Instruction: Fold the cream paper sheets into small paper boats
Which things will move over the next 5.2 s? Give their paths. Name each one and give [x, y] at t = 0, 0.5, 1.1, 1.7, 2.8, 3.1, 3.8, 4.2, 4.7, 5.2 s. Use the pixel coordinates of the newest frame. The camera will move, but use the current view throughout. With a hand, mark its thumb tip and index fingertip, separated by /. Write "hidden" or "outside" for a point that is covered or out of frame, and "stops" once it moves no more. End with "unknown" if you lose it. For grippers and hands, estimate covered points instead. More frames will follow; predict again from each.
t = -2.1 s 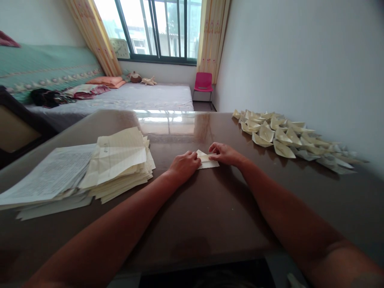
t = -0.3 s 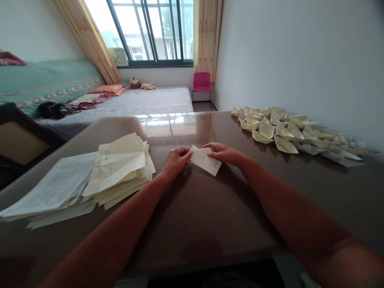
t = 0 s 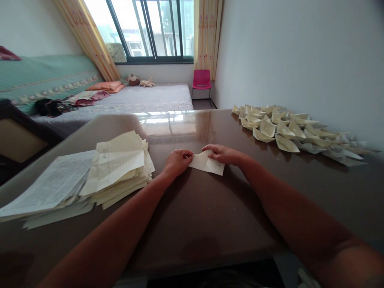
small folded cream paper: [206, 163] [208, 164] [210, 163] [213, 163] [215, 163] [215, 162] [212, 161] [212, 162] [207, 163] [207, 160]
left hand: [193, 156]/[194, 156] [196, 163]/[195, 166] [201, 166]/[199, 166] [210, 173]/[209, 165] [220, 179]/[221, 166] [219, 179]/[219, 166] [217, 177]/[220, 164] [218, 174]/[220, 162] [194, 172]/[199, 168] [198, 163]/[200, 166]
right hand: [209, 157]/[202, 152] [208, 156]/[204, 151] [221, 150]/[220, 152] [220, 161]/[221, 161] [226, 163]/[225, 162] [222, 162]/[221, 159] [221, 163]/[221, 164] [227, 168]/[218, 167] [218, 174]/[216, 161] [219, 164]/[220, 167]

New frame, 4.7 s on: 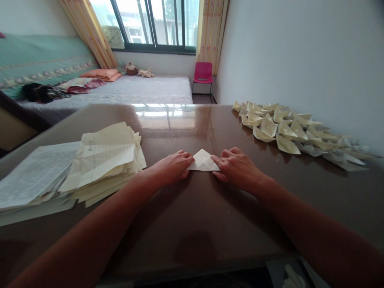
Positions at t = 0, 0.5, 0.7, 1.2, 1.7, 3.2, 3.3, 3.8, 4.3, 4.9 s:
left hand: [188, 170]/[194, 166] [193, 162]/[195, 164] [192, 157]/[194, 158] [194, 156]/[196, 156] [196, 155]/[197, 156] [196, 168]/[205, 162] [193, 167]/[202, 162] [191, 164]/[191, 164] [195, 166]/[202, 161] [200, 160]/[202, 149]
right hand: [214, 173]/[213, 159] [216, 163]/[217, 166] [216, 158]/[216, 164] [216, 159]/[213, 157] [217, 160]/[211, 158] [219, 166]/[213, 163] [221, 166]/[216, 164] [218, 164]/[222, 165] [215, 162]/[217, 164] [212, 162]/[210, 164]

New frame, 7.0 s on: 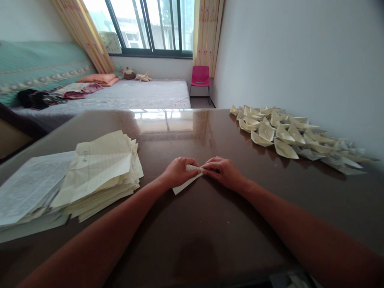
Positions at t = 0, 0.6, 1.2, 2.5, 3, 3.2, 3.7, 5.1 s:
small folded cream paper: [190, 176] [190, 176] [190, 176] [188, 177] [197, 157] [198, 154] [206, 168] [205, 171]
left hand: [201, 171]/[199, 170] [201, 171]/[199, 170] [200, 169]/[198, 170] [197, 170]/[198, 170] [194, 160]/[191, 153] [190, 157]/[187, 155] [200, 168]/[200, 167] [201, 167]/[200, 167]
right hand: [204, 172]/[201, 171] [204, 172]/[202, 172] [205, 171]/[202, 169] [203, 172]/[202, 173] [210, 160]/[211, 164] [212, 157]/[213, 163] [204, 168]/[200, 158] [204, 168]/[200, 164]

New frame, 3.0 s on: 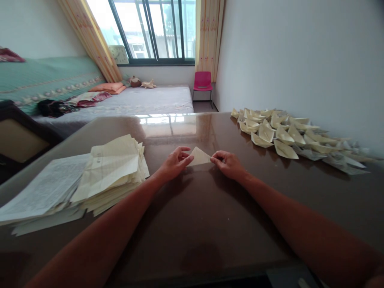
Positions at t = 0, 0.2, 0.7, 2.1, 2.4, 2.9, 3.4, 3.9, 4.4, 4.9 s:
small folded cream paper: [199, 158] [199, 155] [207, 168] [206, 171] [206, 168] [208, 168] [210, 174] [216, 179] [205, 168] [205, 168]
left hand: [196, 160]/[193, 154] [192, 158]/[189, 156] [201, 168]/[201, 167] [201, 167]/[201, 167] [199, 163]/[198, 162] [200, 167]/[199, 168] [202, 169]/[200, 174] [201, 169]/[199, 174] [195, 164]/[191, 170] [201, 162]/[195, 169]
right hand: [211, 160]/[212, 164] [213, 158]/[214, 163] [204, 168]/[201, 159] [205, 168]/[201, 165] [205, 167]/[202, 161] [206, 164]/[204, 160] [203, 169]/[203, 169] [204, 168]/[208, 173] [203, 175]/[198, 161] [207, 172]/[197, 164]

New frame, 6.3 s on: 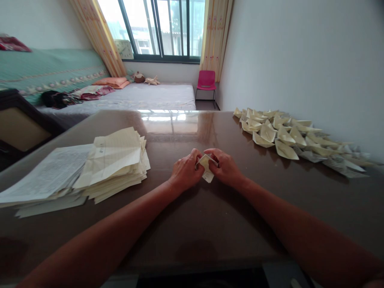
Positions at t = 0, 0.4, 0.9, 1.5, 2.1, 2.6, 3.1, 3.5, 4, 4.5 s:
small folded cream paper: [207, 167] [207, 171] [211, 173] stops
left hand: [199, 165]/[200, 159] [201, 167]/[201, 164] [200, 175]/[204, 176] [203, 178]/[205, 180] [203, 178]/[201, 181] [201, 177]/[200, 178] [202, 172]/[200, 173] [202, 170]/[196, 173] [204, 173]/[205, 174] [197, 177]/[202, 178]
right hand: [209, 163]/[204, 154] [208, 166]/[207, 160] [216, 172]/[212, 166] [224, 175]/[221, 178] [211, 170]/[206, 169] [218, 186]/[212, 175] [216, 170]/[216, 173] [210, 166]/[217, 171] [212, 167]/[215, 167] [221, 172]/[221, 172]

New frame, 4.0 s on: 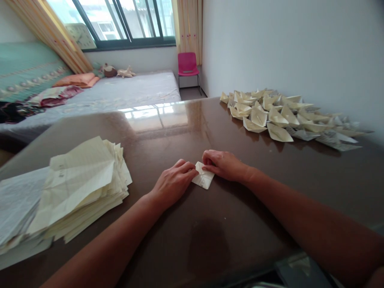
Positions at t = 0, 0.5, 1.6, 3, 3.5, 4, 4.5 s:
small folded cream paper: [203, 175] [204, 174] [193, 162] [198, 168] stops
left hand: [195, 177]/[197, 177] [188, 184]/[194, 182] [191, 168]/[190, 165] [192, 168]/[191, 166] [195, 175]/[197, 173] [194, 178]/[200, 171] [185, 183]/[197, 175]
right hand: [204, 167]/[207, 166] [214, 171]/[215, 170] [201, 168]/[203, 162] [203, 166]/[211, 168] [201, 166]/[202, 164] [207, 173]/[197, 167] [215, 177]/[209, 172]

